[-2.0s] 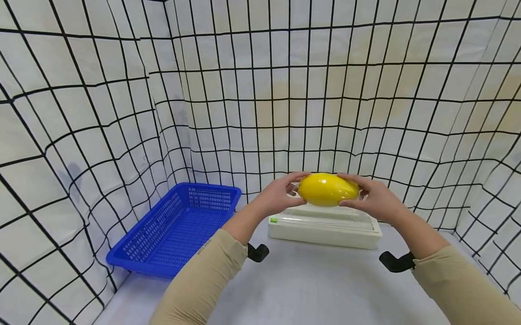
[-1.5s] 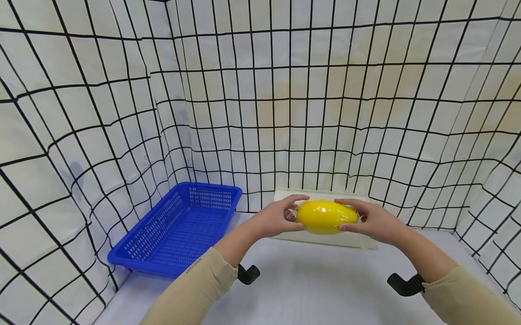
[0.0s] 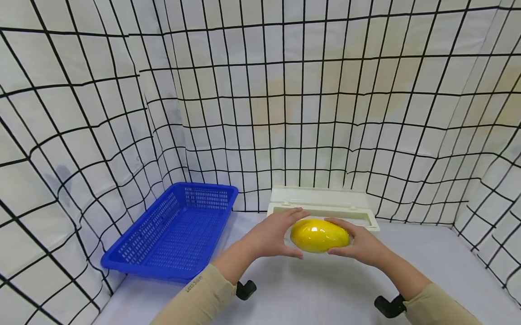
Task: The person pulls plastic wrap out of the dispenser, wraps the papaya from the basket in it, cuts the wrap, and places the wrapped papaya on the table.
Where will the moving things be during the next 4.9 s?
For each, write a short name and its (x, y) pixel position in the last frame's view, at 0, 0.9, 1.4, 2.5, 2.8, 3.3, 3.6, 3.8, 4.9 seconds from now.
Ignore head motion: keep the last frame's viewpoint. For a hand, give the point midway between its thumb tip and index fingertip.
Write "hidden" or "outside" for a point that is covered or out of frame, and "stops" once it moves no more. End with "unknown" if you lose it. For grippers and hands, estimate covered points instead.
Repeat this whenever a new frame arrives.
yellow papaya: (319, 236) (319, 230) (319, 226) (321, 219) (321, 215) (321, 207) (322, 198) (322, 194) (323, 236)
clear plastic wrap sheet: (319, 232) (321, 230) (319, 226) (321, 221) (321, 218) (321, 212) (323, 206) (322, 204) (323, 234)
left hand: (297, 233) (300, 231) (300, 227) (297, 218) (297, 214) (297, 206) (298, 197) (298, 194) (296, 231)
right hand: (315, 234) (325, 222) (316, 226) (317, 218) (317, 215) (319, 206) (319, 197) (320, 193) (319, 233)

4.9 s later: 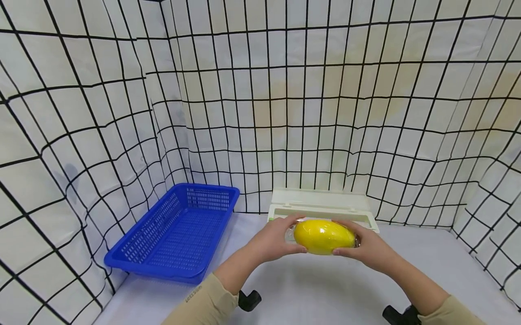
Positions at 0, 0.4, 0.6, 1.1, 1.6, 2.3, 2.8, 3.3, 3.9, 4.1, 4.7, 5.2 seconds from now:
yellow papaya: (324, 237) (323, 242) (323, 241) (320, 238) (320, 233) (319, 230) (322, 218) (323, 199) (325, 217) (324, 232) (321, 252) (320, 250)
clear plastic wrap sheet: (324, 234) (320, 238) (319, 237) (315, 234) (317, 228) (318, 222) (321, 211) (320, 196) (325, 209) (323, 223) (324, 243) (325, 239)
left hand: (298, 231) (305, 241) (305, 242) (305, 239) (305, 234) (302, 233) (302, 221) (304, 200) (304, 218) (303, 233) (298, 252) (296, 251)
right hand: (320, 234) (320, 237) (321, 237) (332, 227) (323, 237) (325, 237) (328, 224) (330, 204) (330, 221) (328, 235) (318, 253) (318, 252)

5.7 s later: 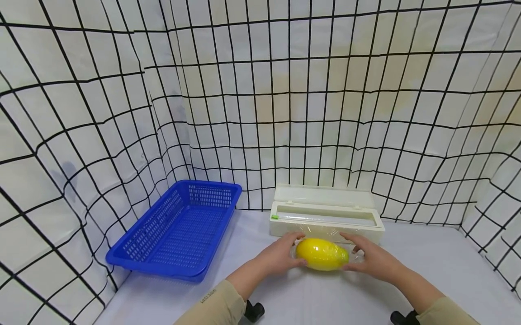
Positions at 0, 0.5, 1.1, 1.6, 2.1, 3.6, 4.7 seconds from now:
green slide cutter: (274, 217) (274, 217) (274, 217) (274, 217) (273, 217) (281, 219) (292, 220)
left hand: (296, 248) (279, 227) (266, 212) stops
right hand: (329, 249) (327, 238) (291, 217) (268, 216) (266, 218) (275, 220) (287, 221)

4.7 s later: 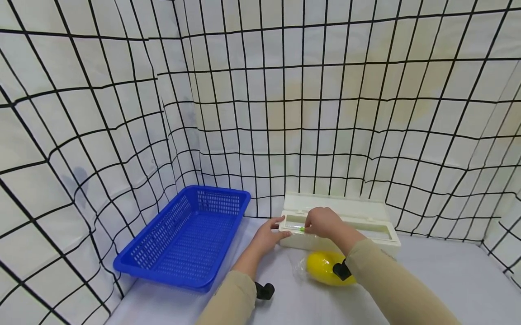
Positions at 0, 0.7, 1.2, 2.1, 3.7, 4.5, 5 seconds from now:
clear plastic wrap sheet: (322, 260) (322, 260) (322, 260) (322, 260) (322, 260) (322, 260) (342, 266)
green slide cutter: (303, 229) (335, 233) (340, 234) (369, 237) (395, 240) stops
right hand: (297, 231) (327, 233) (332, 234) (360, 239) (386, 243) (374, 237) (365, 242)

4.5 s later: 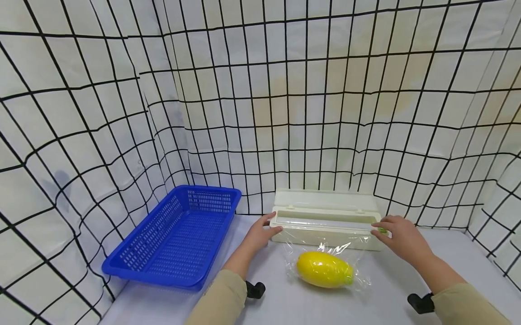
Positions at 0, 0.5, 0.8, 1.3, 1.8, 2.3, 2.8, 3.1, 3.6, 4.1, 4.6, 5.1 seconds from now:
clear plastic wrap sheet: (326, 258) (325, 258) (325, 256) (325, 260) (325, 263) (327, 270) (329, 276) (330, 277) (329, 276) stops
left hand: (269, 219) (269, 219) (271, 223) (272, 229) (273, 236) (274, 248) (273, 260) (272, 268) (271, 271) (270, 259) (274, 248) (292, 246)
right hand: (362, 229) (354, 234) (354, 235) (356, 238) (362, 249) (368, 263) (373, 278) (370, 284) (366, 287) (366, 275) (367, 274) (335, 283)

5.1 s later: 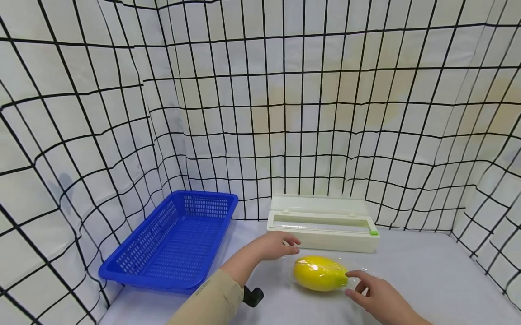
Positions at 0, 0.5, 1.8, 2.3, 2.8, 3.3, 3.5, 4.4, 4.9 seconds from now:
clear plastic wrap sheet: (324, 274) (318, 274) (319, 283) (316, 282) stops
left hand: (289, 248) (295, 260) (303, 269) (296, 278) (290, 277) (286, 292) (287, 301) (298, 306) (294, 303)
right hand: (331, 283) (328, 272) (322, 275) (317, 269) (317, 271) (320, 298) (321, 311) (310, 313) (316, 312)

